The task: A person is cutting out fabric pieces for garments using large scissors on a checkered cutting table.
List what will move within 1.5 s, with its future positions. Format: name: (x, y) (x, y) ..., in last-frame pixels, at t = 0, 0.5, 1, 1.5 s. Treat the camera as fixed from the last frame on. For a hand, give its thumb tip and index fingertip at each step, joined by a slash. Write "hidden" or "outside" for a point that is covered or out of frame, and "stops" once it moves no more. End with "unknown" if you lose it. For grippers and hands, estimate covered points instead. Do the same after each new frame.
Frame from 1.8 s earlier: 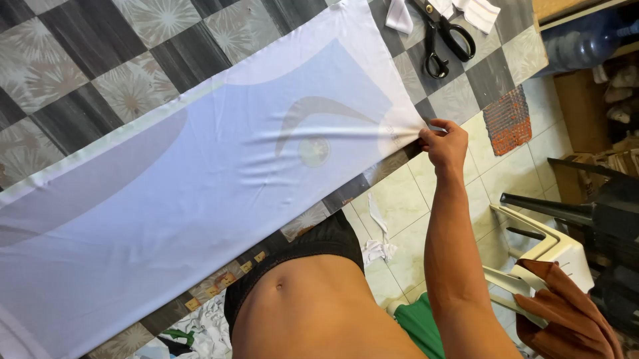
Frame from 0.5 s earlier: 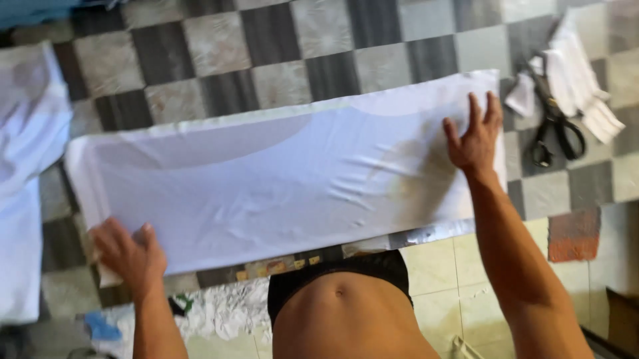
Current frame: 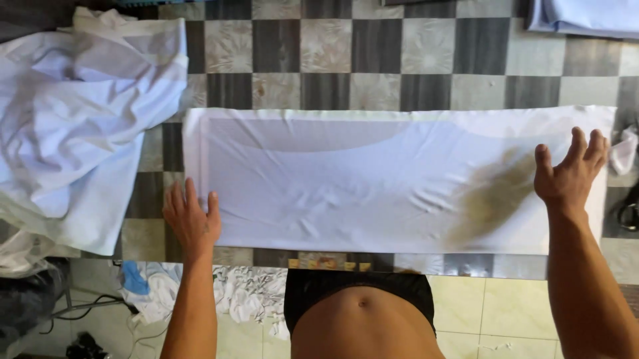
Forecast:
pale blue and white printed fabric panel: (384, 182) (343, 184) (319, 188) (317, 189)
left hand: (213, 191)/(189, 176) (204, 121)/(199, 114) (196, 116)/(194, 115) (187, 116)/(192, 117)
right hand: (539, 147)/(574, 127) (280, 218)/(285, 201) (197, 240)/(204, 231) (190, 237)/(203, 238)

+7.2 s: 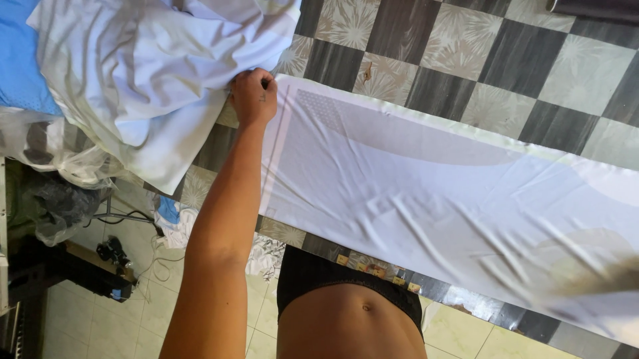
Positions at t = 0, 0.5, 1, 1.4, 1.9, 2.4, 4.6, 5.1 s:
pale blue and white printed fabric panel: (449, 203) (454, 204) (452, 199) (453, 196) (440, 189) (453, 167) (422, 165) (456, 175)
left hand: (273, 83)/(271, 83) (265, 82)/(272, 82) (298, 130)/(277, 104) (296, 151)/(275, 122) (308, 156)/(285, 124) (305, 143)/(282, 111) unknown

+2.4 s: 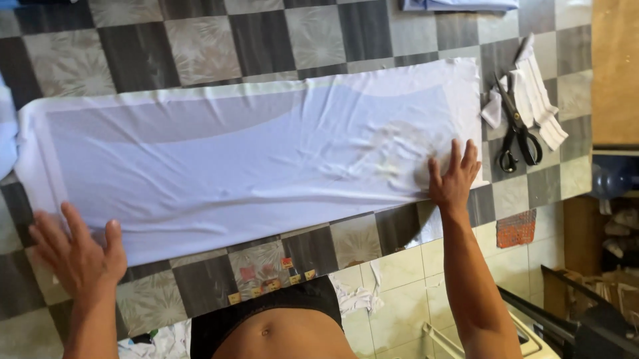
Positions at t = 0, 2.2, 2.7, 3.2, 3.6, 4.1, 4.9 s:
pale blue and white printed fabric panel: (272, 162) (266, 167) (280, 166) (266, 173) (271, 174) (305, 168) (191, 226)
large black scissors: (515, 128) (515, 128) (515, 128) (513, 136) (512, 133) (471, 231) outside
right hand: (431, 160)/(455, 140) (480, 194)/(480, 198) (462, 176)/(468, 170) (509, 166)/(517, 146) (501, 169)/(505, 164) (491, 221)/(474, 209) outside

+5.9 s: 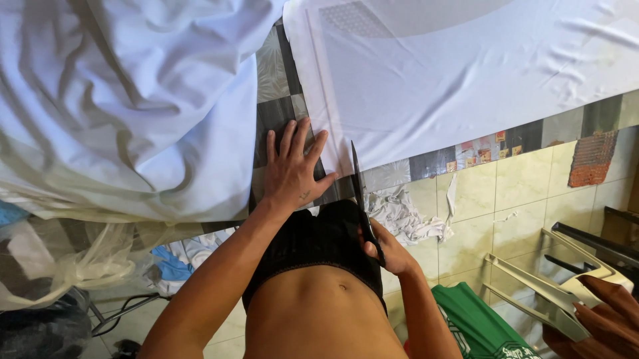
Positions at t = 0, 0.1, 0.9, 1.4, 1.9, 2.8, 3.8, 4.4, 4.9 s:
pale blue and white printed fabric panel: (484, 68) (483, 69) (483, 68) (486, 73) (477, 79) (463, 86) (464, 79) (495, 68) (458, 71)
large black scissors: (363, 212) (362, 211) (359, 197) (355, 177) (353, 157) (346, 104) (338, 63) (432, 132) (584, 187)
left hand: (336, 175)/(326, 132) (337, 175)/(326, 132) (335, 177)/(326, 131) (335, 176)/(326, 131) (335, 176)/(327, 130) (337, 173)/(326, 130) (337, 178)/(324, 131) (376, 162)/(376, 149) (381, 162)/(370, 135)
right hand: (361, 244)/(357, 233) (358, 242)/(357, 234) (347, 220)/(355, 223) (346, 206)/(359, 216) (342, 186)/(357, 198) (332, 132)/(348, 153) (317, 84)/(338, 109) (419, 169)/(407, 170) (556, 204)/(540, 212)

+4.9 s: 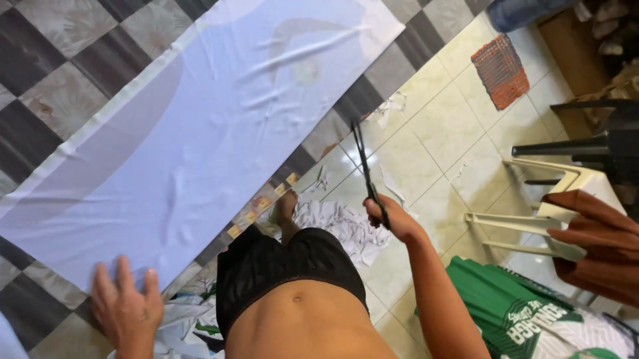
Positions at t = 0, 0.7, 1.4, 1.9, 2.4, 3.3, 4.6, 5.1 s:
pale blue and white printed fabric panel: (195, 145) (210, 134) (217, 128) (216, 125) stops
large black scissors: (367, 179) (391, 110) (390, 106) (390, 105) (390, 109) (381, 106) (371, 96) (365, 98)
left hand: (152, 273)/(121, 259) (153, 196)/(110, 195) (182, 195)/(143, 203) (185, 189)/(142, 203) (181, 188)/(135, 201) (145, 205)/(97, 218) (143, 209)/(96, 220) (142, 211)/(95, 222)
right hand: (366, 201)/(370, 210) (394, 133)/(403, 142) (399, 128)/(410, 135) (397, 129)/(412, 136) (395, 131)/(411, 142) (378, 126)/(398, 137) (366, 111)/(374, 132) (356, 113)/(364, 132)

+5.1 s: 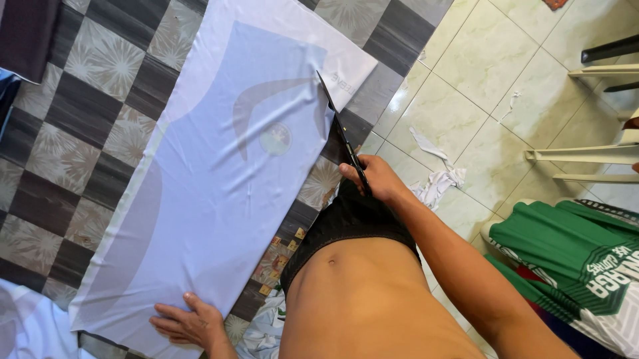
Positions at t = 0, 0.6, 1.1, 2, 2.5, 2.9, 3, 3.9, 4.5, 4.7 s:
pale blue and white printed fabric panel: (218, 187) (221, 182) (222, 181) (223, 182) (223, 183) (220, 184) (220, 184) (218, 187) (215, 199) (219, 201)
large black scissors: (346, 143) (329, 140) (322, 134) (315, 133) (308, 121) (305, 119) (306, 118) (310, 101) (383, 89) (372, 61)
left hand: (185, 294)/(155, 310) (210, 296)/(176, 297) (210, 296)/(178, 296) (210, 297)/(178, 297) (210, 298)/(177, 297) (211, 298)/(178, 297) (210, 298)/(177, 298) (211, 297)/(180, 297) (205, 275)/(175, 290) (221, 245)/(196, 264)
right hand: (339, 165)/(355, 178) (321, 159)/(331, 179) (310, 149)/(322, 171) (299, 143)/(311, 164) (294, 126)/(301, 153) (290, 122)/(298, 148) (290, 121)/(298, 147) (295, 99)/(301, 127) (392, 114)/(414, 117) (391, 90)/(411, 88)

